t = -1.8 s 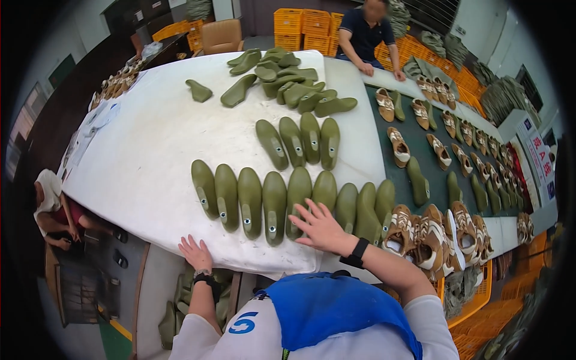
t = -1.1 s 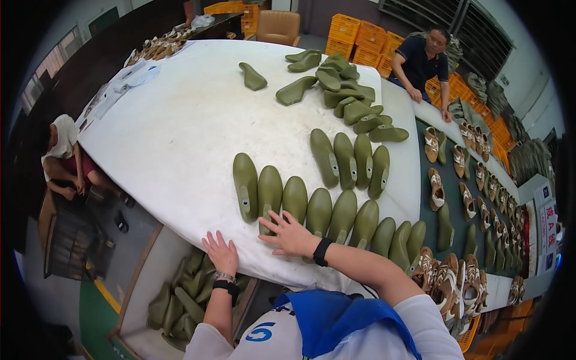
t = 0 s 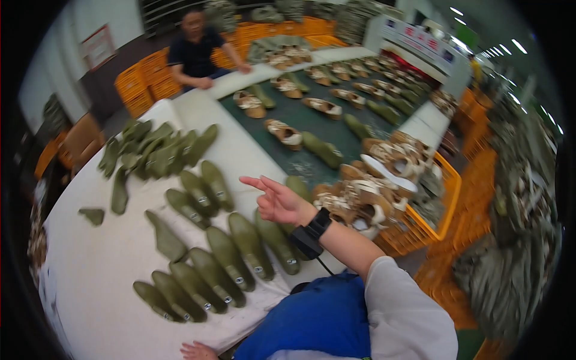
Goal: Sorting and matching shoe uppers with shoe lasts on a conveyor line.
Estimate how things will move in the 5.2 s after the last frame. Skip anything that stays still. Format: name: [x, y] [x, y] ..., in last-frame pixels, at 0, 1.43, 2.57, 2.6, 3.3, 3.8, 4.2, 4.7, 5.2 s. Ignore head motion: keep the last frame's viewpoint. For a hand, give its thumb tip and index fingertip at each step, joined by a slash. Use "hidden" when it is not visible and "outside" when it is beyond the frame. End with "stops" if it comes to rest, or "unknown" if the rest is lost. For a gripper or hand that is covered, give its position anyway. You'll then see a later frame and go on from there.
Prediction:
brown and white shoe upper: [389, 174] [389, 174] [389, 174] [391, 179] [379, 170] [389, 171] [389, 171] [378, 182] [382, 181]
brown and white shoe upper: hidden [414, 157] [414, 157] [414, 157] [414, 157] [414, 157] [414, 157] [412, 155] [396, 161]
left hand: [191, 340]/[180, 342] [344, 260]/[331, 255] [380, 204]/[366, 209] [378, 205]/[365, 208] [365, 208]/[382, 183] [364, 208]/[380, 188] [386, 186]/[389, 179] [391, 183]/[385, 177] [395, 184]/[388, 177]
right hand: [267, 184]/[246, 190] [383, 214]/[378, 206] [403, 211]/[398, 199] [407, 205]/[402, 195] [388, 192]/[379, 195] [408, 172]/[410, 165] [394, 184]/[391, 182] [418, 164]/[414, 161] [405, 168]/[402, 160]

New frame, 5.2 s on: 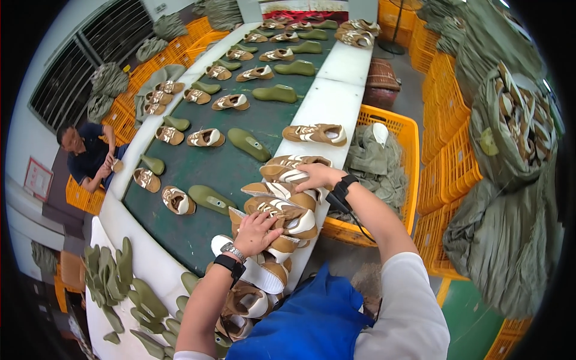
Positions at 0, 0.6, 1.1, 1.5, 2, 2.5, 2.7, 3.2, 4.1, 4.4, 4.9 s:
brown and white shoe upper: [315, 134] [320, 130] [157, 322] [133, 335] [135, 344] [160, 355] outside [159, 352] [159, 341] [146, 324] [159, 227]
green shoe last: [149, 298] [149, 298] [149, 298] [149, 298] [149, 298] [149, 298] [144, 293] [159, 250] [188, 252] [190, 247] [190, 247]
brown and white shoe upper: [263, 237] [240, 258] hidden hidden hidden hidden hidden hidden hidden hidden hidden
brown and white shoe upper: [281, 193] [260, 225] hidden hidden hidden hidden hidden hidden hidden hidden hidden
brown and white shoe upper: [292, 170] [300, 182] hidden hidden hidden hidden hidden hidden hidden hidden hidden
left hand: [280, 232]/[275, 218] [218, 307]/[207, 289] [185, 321]/[167, 311] [162, 349]/[141, 348] [148, 358]/[142, 355] [167, 359]/[164, 359] outside outside [165, 352]/[162, 351] [157, 333]/[152, 332] [179, 342]/[171, 337]
right hand: [297, 188]/[297, 169] [327, 130]/[333, 129] [202, 338]/[185, 332] [169, 338]/[147, 337] [174, 348]/[163, 355] [168, 311]/[165, 304] [163, 315]/[157, 303] [162, 250]/[163, 248] [191, 263]/[184, 255] [179, 348]/[167, 339] [173, 231]/[171, 227]

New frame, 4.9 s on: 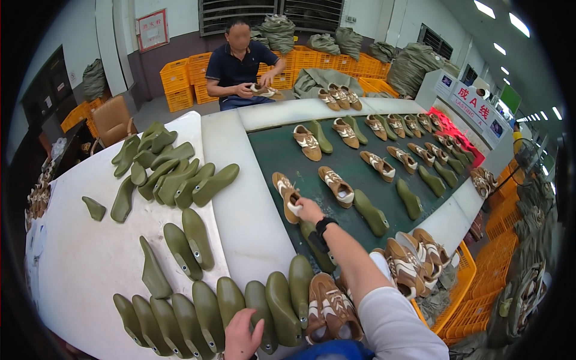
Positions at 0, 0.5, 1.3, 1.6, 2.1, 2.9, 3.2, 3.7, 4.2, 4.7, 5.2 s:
green shoe last: hidden hidden hidden hidden [153, 181] [153, 181] [134, 184] [126, 194] stops
green shoe last: hidden hidden hidden hidden hidden hidden [160, 183] [160, 183] [159, 181] [161, 190] [169, 175]
green shoe last: hidden hidden hidden hidden [167, 182] [167, 182] [167, 182] [167, 182] [167, 182] [174, 180] [193, 169]
green shoe last: hidden [185, 185] [185, 185] [185, 185] [185, 185] [185, 185] [185, 185] [185, 185] [185, 185] [188, 181] [208, 174]
green shoe last: hidden hidden hidden hidden [191, 187] [191, 187] [191, 187] [191, 187] [191, 187] [199, 185] [224, 179]
left hand: [263, 322]/[256, 311] [236, 333]/[223, 320] [233, 320]/[218, 313] [236, 322]/[221, 314] [229, 348]/[224, 330] [129, 189]/[130, 185] [129, 210]/[118, 188] [116, 211]/[115, 203] [155, 201]/[145, 186] [185, 216]/[171, 197] [167, 188]/[158, 175]
right hand: [297, 210]/[295, 205] [304, 240]/[296, 231] [263, 334]/[260, 314] [267, 330]/[267, 318] [269, 330]/[271, 322] [287, 333]/[286, 328] [306, 342]/[305, 339] [335, 338]/[334, 335] [331, 339]/[330, 336] [288, 336]/[287, 332] [287, 328]/[286, 324]

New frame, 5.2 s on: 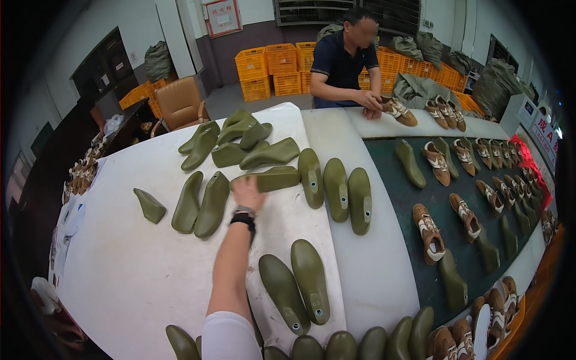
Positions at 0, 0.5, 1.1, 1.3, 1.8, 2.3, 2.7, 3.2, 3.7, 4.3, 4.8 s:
left hand: [264, 195]/[253, 176] [228, 238]/[214, 230] outside/[304, 353] outside outside outside outside outside outside outside outside
right hand: outside outside outside outside/[396, 350] [319, 346]/[280, 323] [215, 213]/[207, 184] outside outside outside outside/[400, 358] outside

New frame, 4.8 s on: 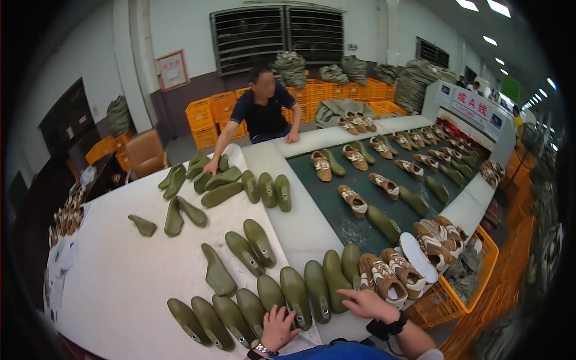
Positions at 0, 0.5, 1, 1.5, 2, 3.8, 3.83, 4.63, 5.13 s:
green shoe last: hidden [359, 166] [359, 166] [359, 166] [206, 190] [360, 225] [361, 225] [373, 226] [373, 226]
green shoe last: [218, 271] [218, 271] [218, 271] [219, 279] [230, 268] stops
brown and white shoe upper: hidden hidden hidden hidden hidden hidden hidden [410, 266] [402, 252]
left hand: [299, 331]/[295, 311] [304, 330]/[303, 306] [304, 326]/[293, 306] [212, 274]/[198, 250] [219, 245]/[206, 225] [331, 337]/[316, 323] [328, 339]/[313, 326] [380, 318]/[382, 303] [385, 266]/[384, 256]
right hand: [345, 303]/[341, 288] outside [411, 290]/[396, 287] [389, 272]/[379, 269] [271, 223]/[264, 221] [355, 244]/[350, 230] [355, 244]/[350, 230] [416, 289]/[418, 277] [404, 291]/[406, 279]

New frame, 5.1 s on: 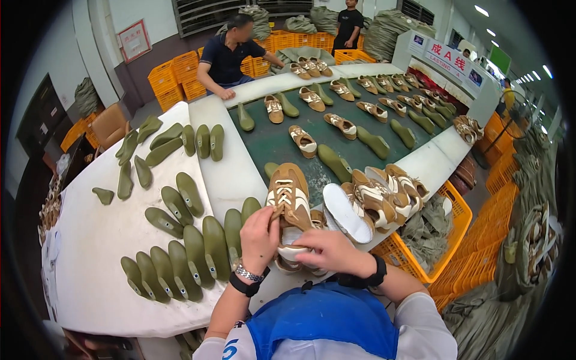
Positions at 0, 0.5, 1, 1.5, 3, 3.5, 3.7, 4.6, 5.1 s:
brown and white shoe upper: [290, 205] [299, 186] [295, 201] [295, 195] [262, 151] [262, 153] [258, 148] stops
brown and white shoe upper: [347, 212] [347, 212] [347, 212] [347, 212] [347, 212] [347, 212] [347, 212] [200, 176] [204, 168]
left hand: [276, 220]/[273, 208] [295, 222]/[290, 189] [283, 217]/[283, 202] [286, 215]/[285, 195] [268, 267]/[248, 247] [269, 270]/[250, 249] [268, 269]/[249, 248] [273, 261]/[253, 243] [264, 262]/[247, 243]
right hand: [300, 253]/[301, 238] [314, 208]/[310, 192] [302, 249]/[296, 231] [314, 232]/[305, 215] [267, 157]/[272, 151] [272, 170]/[264, 161] [266, 168]/[260, 160] [228, 187]/[222, 179] [322, 209]/[310, 199]

